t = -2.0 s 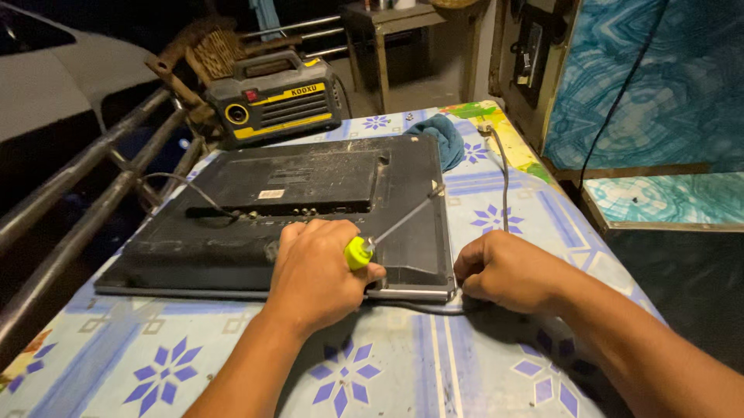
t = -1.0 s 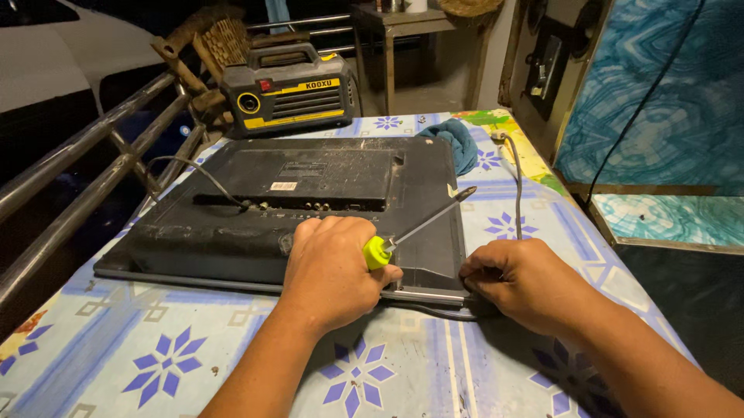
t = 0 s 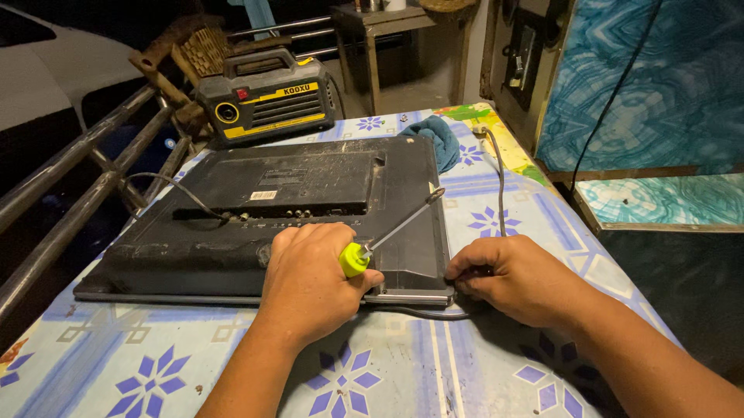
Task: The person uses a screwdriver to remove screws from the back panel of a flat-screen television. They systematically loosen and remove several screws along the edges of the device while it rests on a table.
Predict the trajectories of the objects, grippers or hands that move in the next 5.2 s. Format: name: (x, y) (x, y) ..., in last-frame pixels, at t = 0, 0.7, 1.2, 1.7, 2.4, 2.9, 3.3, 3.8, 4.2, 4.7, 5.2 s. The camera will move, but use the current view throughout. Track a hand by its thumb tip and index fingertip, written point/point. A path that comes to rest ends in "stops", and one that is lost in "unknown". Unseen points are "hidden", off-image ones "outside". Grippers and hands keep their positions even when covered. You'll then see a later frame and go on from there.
screwdriver with neon green and black handle: (357, 258) (356, 258) (358, 257) (357, 254) (356, 256) (342, 231) (417, 274) (430, 282) (417, 274) (354, 242) (347, 253)
left hand: (382, 279)/(355, 260) (382, 279)/(354, 260) (381, 278)/(355, 258) (382, 275)/(352, 261) (381, 280)/(357, 260) (374, 233)/(336, 236) (436, 304)/(402, 266) (447, 310)/(432, 279) (434, 301)/(410, 263) (383, 240)/(348, 206) (373, 261)/(351, 228)
right hand: (460, 287)/(448, 279) (456, 281)/(455, 272) (461, 288)/(449, 278) (450, 281)/(453, 282) (449, 276)/(456, 285) (464, 267)/(457, 264) (463, 297)/(455, 268) (462, 297)/(450, 276) (463, 290)/(454, 272) (464, 270)/(453, 256) (464, 285)/(450, 272)

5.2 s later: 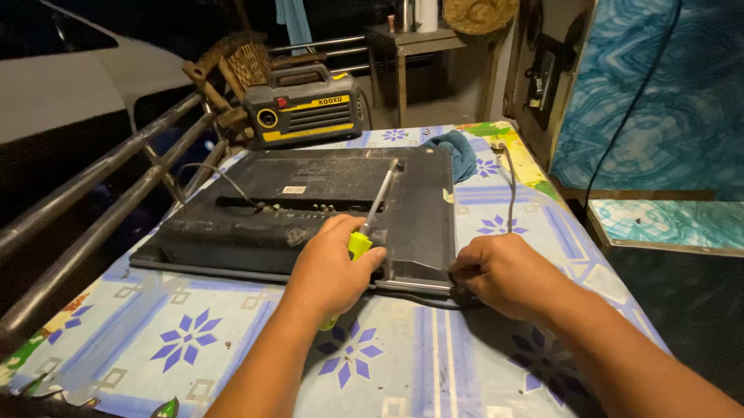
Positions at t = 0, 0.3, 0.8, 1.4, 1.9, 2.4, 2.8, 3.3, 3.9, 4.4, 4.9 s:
screwdriver with neon green and black handle: (359, 244) (359, 245) (358, 247) (357, 248) (424, 205) (435, 201) (432, 201) (442, 205) (437, 202) (422, 194) (467, 221)
left hand: (381, 251)/(364, 223) (379, 254)/(365, 225) (376, 254)/(362, 223) (378, 254)/(362, 221) (400, 201)/(402, 166) (436, 176)/(436, 168) (434, 177)/(435, 163) (452, 185)/(447, 159) (454, 158)/(444, 131) (418, 156)/(408, 132) (459, 236)/(468, 218)
right hand: (463, 281)/(452, 269) (454, 277)/(455, 274) (456, 271)/(456, 268) (454, 277)/(457, 281) (455, 234)/(450, 232) (452, 248)/(443, 250) (473, 256)/(461, 252) (463, 256)/(452, 244) (438, 247)/(447, 256) (475, 268)/(456, 244) (459, 302)/(460, 281)

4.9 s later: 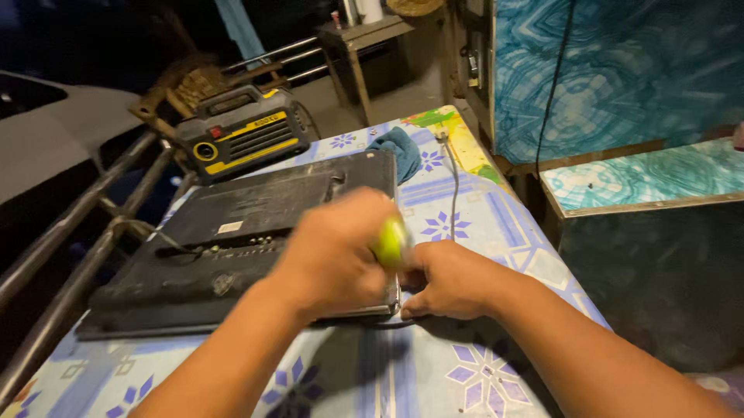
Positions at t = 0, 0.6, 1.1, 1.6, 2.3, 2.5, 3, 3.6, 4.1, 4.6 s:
screwdriver with neon green and black handle: (387, 240) (374, 304) (383, 319) (387, 323) (388, 327) (388, 326) (388, 330) (387, 333) (370, 316) (354, 279)
left hand: (383, 256)/(385, 237) (382, 320)/(379, 286) (389, 315)/(382, 298) (390, 311)/(382, 302) (392, 307)/(384, 300) (390, 307)/(380, 302) (389, 308)/(380, 304) (389, 315)/(382, 307) (367, 305)/(373, 292) (351, 285)/(357, 264)
right hand: (408, 316)/(409, 292) (410, 314)/(420, 288) (407, 313)/(421, 283) (405, 297)/(409, 285) (399, 279)/(405, 294) (399, 277)/(399, 287) (392, 279)/(404, 292) (398, 277)/(407, 279) (419, 266)/(424, 279) (408, 273)/(412, 286)

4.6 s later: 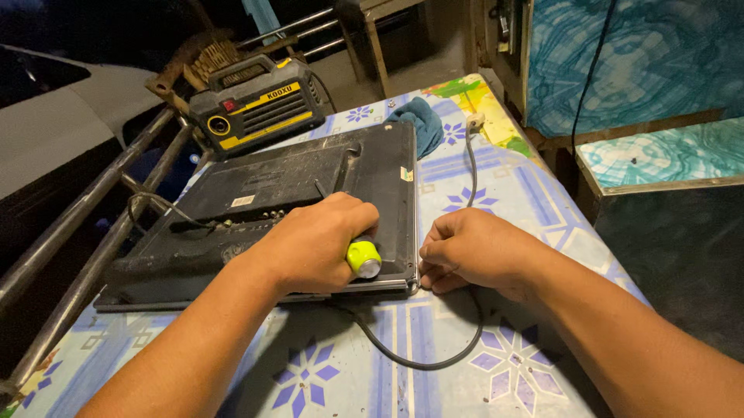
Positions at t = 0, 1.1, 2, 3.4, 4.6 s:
screwdriver with neon green and black handle: (360, 253) (343, 244) (336, 236) stops
black flat-screen television: (270, 214) (261, 214) (238, 222) (224, 229) (244, 221)
left hand: (358, 260)/(364, 238) (372, 260)/(350, 222) (366, 245)/(340, 211) (365, 246)/(337, 218) (364, 238)/(338, 211)
right hand: (421, 249)/(425, 262) (415, 246)/(424, 265) (330, 369)/(347, 357) (316, 378)/(332, 373) (424, 239)/(426, 248)

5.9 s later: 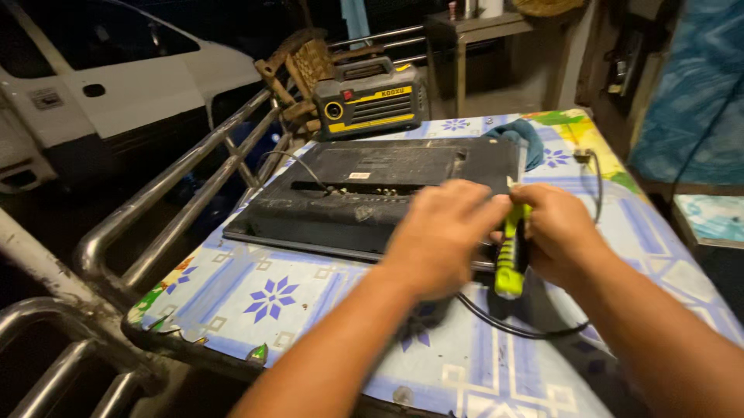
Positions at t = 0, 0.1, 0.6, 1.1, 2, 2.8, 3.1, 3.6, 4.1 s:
screwdriver with neon green and black handle: (514, 226) (520, 224) (514, 228) (480, 224) (483, 234) (555, 242) (553, 237) (558, 253) (546, 267)
black flat-screen television: (374, 192) (374, 192) (367, 193) (365, 194) (382, 198) (388, 193) (395, 189) (430, 188) (444, 187)
left hand: (467, 249)/(495, 210) (429, 242)/(441, 214) (422, 275)/(425, 262) (413, 261)/(420, 260) (420, 271)/(434, 259) (455, 272)/(451, 208) (464, 275)/(454, 211) (505, 280)/(511, 239) (496, 289)/(498, 239)
right hand: (516, 197)/(508, 199) (519, 197)/(513, 200) (500, 204)/(497, 210) (479, 250)/(484, 243) (480, 259)/(485, 251) (540, 219)/(530, 228) (534, 219)/(532, 231) (540, 228)/(538, 234) (521, 242)/(513, 251)

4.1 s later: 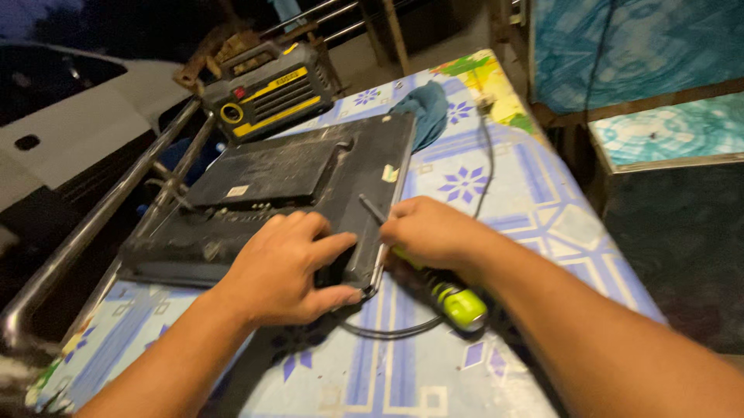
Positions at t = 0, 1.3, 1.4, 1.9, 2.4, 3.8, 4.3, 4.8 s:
screwdriver with neon green and black handle: (414, 259) (409, 247) (409, 248) (399, 219) (380, 183) (311, 232) (322, 242) (315, 237)
black flat-screen television: (267, 204) (236, 210) (234, 210) (230, 210) (230, 210) (247, 214) (246, 210) (243, 209)
left hand: (352, 302)/(351, 242) (360, 294)/(344, 209) (358, 296)/(342, 207) (360, 283)/(347, 179) (382, 254)/(356, 182) (304, 172)/(325, 226) (319, 177)/(333, 225) (309, 179)/(330, 230)
right hand: (382, 238)/(379, 249) (386, 228)/(388, 242) (387, 228)/(389, 243) (393, 187)/(377, 201) (396, 150)/(381, 152) (372, 225)/(381, 234) (375, 226)/(382, 234) (372, 228)/(378, 229)

